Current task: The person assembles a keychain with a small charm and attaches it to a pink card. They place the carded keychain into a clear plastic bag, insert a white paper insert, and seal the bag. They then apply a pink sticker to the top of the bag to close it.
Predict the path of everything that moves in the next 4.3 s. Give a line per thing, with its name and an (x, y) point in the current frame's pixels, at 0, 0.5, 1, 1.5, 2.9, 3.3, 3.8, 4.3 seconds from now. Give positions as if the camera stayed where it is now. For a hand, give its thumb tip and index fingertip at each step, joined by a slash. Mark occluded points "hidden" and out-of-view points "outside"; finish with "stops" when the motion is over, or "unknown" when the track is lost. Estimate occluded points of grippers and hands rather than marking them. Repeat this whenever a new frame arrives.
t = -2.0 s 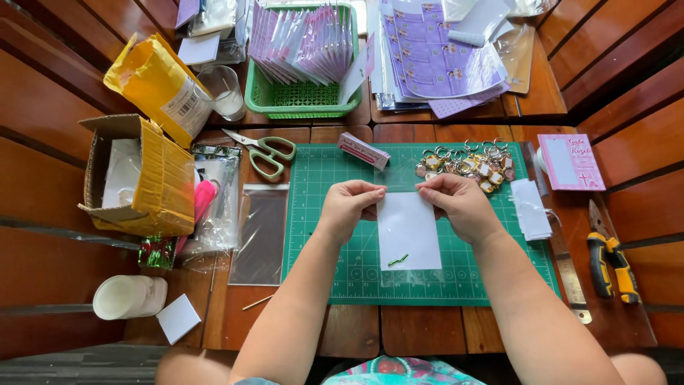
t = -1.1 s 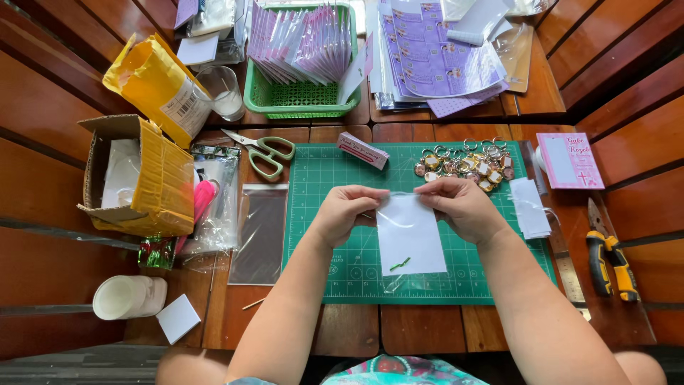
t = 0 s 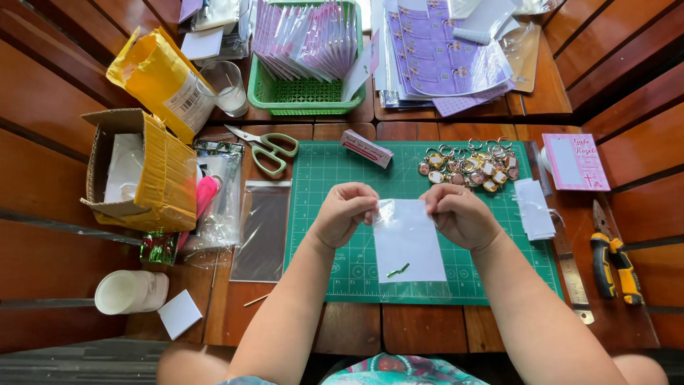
pink keychain card in clear plastic bag: (408, 241) (407, 231) (409, 219) (427, 222) (419, 208) stops
left hand: (375, 202)/(376, 205) (398, 218)/(383, 205) (384, 203)/(375, 168) (403, 232)/(401, 198) (395, 210)/(392, 183) (404, 216)/(395, 182) (405, 199)/(389, 177) (406, 194)/(396, 195)
right hand: (434, 207)/(430, 209) (411, 211)/(427, 204) (430, 197)/(433, 179) (440, 185)/(421, 182) (441, 197)/(424, 179) (421, 213)/(420, 186) (409, 207)/(413, 183) (414, 210)/(417, 187)

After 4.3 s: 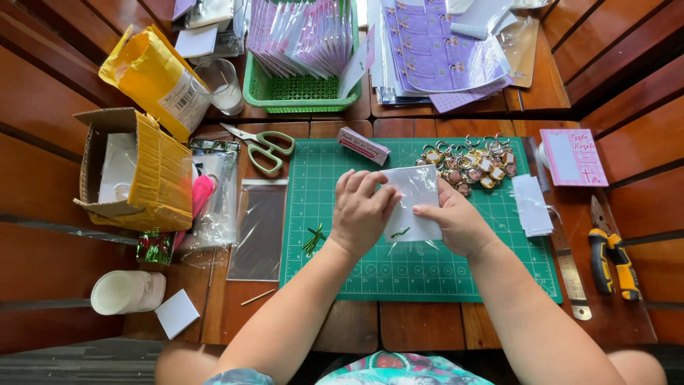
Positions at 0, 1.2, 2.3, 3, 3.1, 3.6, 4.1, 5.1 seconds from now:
pink keychain card in clear plastic bag: (411, 204) (409, 208) (404, 222) (401, 235) (400, 237) (397, 232) (401, 231) (408, 244)
left hand: (401, 192)/(391, 193) (394, 203)/(392, 197) (409, 222)/(405, 182) (407, 241)/(409, 191) (404, 244)/(403, 184) (399, 231)/(374, 170) (389, 195)/(391, 188) (379, 209)/(381, 199)
right hand: (410, 207)/(413, 184) (409, 212)/(409, 188) (405, 205)/(407, 205) (415, 194)/(411, 198) (417, 192)/(412, 198) (429, 182)/(418, 168) (414, 198)/(413, 192) (424, 207)/(419, 198)

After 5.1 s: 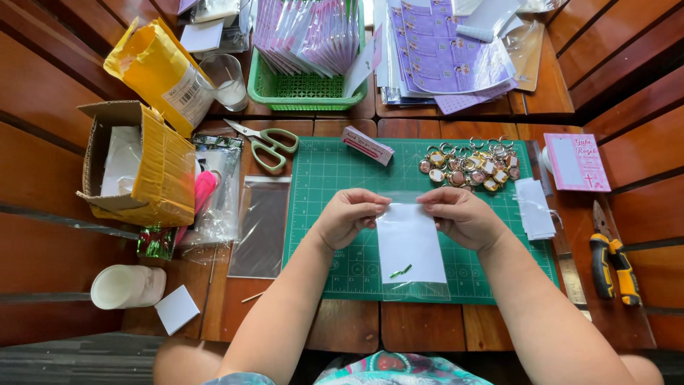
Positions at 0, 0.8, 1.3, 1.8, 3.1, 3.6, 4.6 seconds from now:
pink keychain card in clear plastic bag: (410, 244) (405, 248) (402, 238) (404, 227) (409, 215) (410, 216) (410, 205)
left hand: (383, 208)/(385, 199) (372, 215)/(376, 213) (401, 207)/(377, 211) (391, 214)/(378, 183) (415, 196)/(401, 191) (409, 187)/(402, 192) (385, 184)/(386, 192)
right hand: (427, 207)/(423, 199) (431, 213)/(424, 211) (413, 203)/(420, 208) (416, 216)/(423, 194) (429, 192)/(434, 196) (422, 185)/(430, 194) (442, 178)/(431, 193)

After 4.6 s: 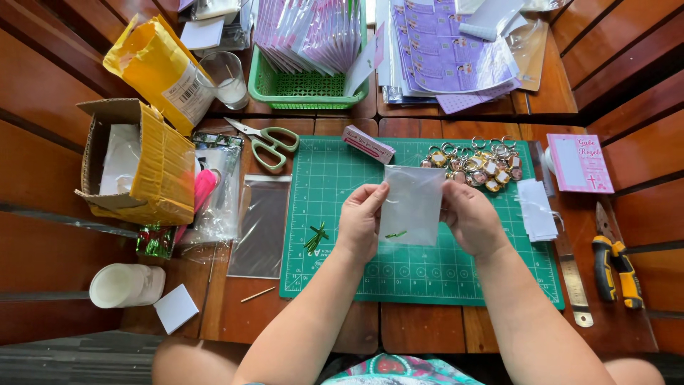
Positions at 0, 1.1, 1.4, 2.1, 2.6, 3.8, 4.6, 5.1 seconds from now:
pink keychain card in clear plastic bag: (410, 206) (413, 217) (424, 239) (415, 250) (419, 256) (407, 219) (376, 221) (378, 222)
left hand: (386, 184)/(386, 192) (406, 184)/(409, 172) (406, 197)/(414, 188) (410, 193)/(416, 202) (412, 193)/(418, 204) (408, 233)/(406, 209) (415, 243)/(414, 217) (412, 243)/(412, 218)
right hand: (443, 179)/(432, 194) (436, 188)/(434, 176) (439, 202)/(438, 188) (439, 211)/(433, 205) (444, 218)/(438, 211) (423, 218)/(437, 195) (419, 207)/(417, 196) (369, 161)/(366, 132)

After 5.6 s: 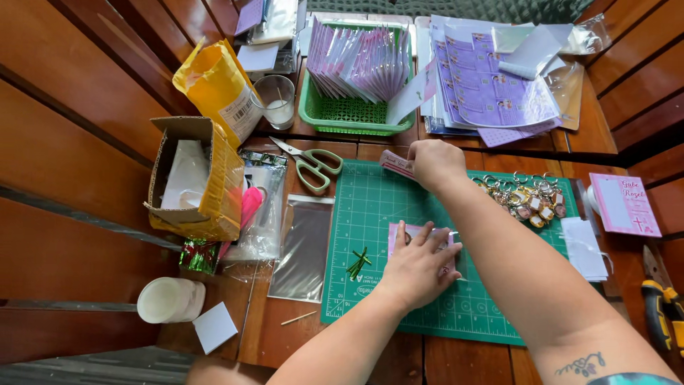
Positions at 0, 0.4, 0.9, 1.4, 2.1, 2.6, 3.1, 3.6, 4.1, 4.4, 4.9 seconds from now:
pink thank-you sticker: hidden hidden hidden hidden hidden hidden hidden hidden hidden (410, 163) (456, 180)
right hand: (411, 161)/(410, 162) (416, 159)/(419, 159) (405, 151)/(394, 145) (398, 161)/(388, 152) (403, 167)/(395, 146) (395, 166)/(394, 149) (397, 162)/(392, 146) (399, 161)/(393, 152) (398, 165)/(396, 151) (400, 163)/(400, 148) (446, 172)/(447, 151)

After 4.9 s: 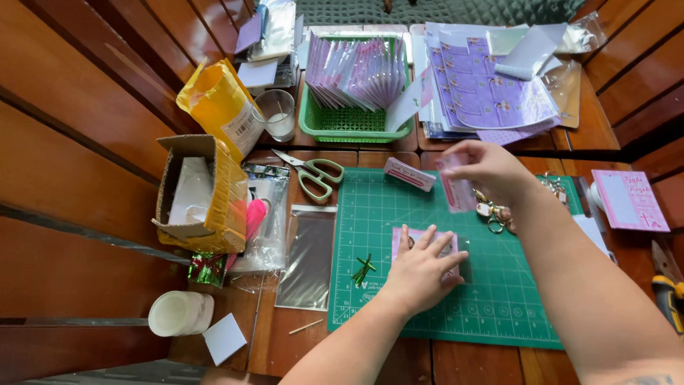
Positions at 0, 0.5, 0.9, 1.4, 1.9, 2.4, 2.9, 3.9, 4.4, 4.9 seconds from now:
pink keychain card in clear plastic bag: (425, 253) (434, 256) (440, 257) stops
pink thank-you sticker: (456, 184) (506, 251) (500, 260) (503, 263) (502, 267) (502, 269) (503, 271) stops
left hand: (462, 281)/(465, 255) (476, 262)/(475, 246) (501, 242)/(496, 233) (494, 236)/(493, 233) (492, 241)/(490, 237) (490, 245)/(487, 239) (486, 247)/(487, 244) stops
right hand: (445, 177)/(446, 155) (511, 229)/(513, 217) (502, 231)/(502, 223) (496, 231)/(496, 227) (489, 236)/(490, 232) (489, 239)/(490, 236) (489, 241)/(490, 239) stops

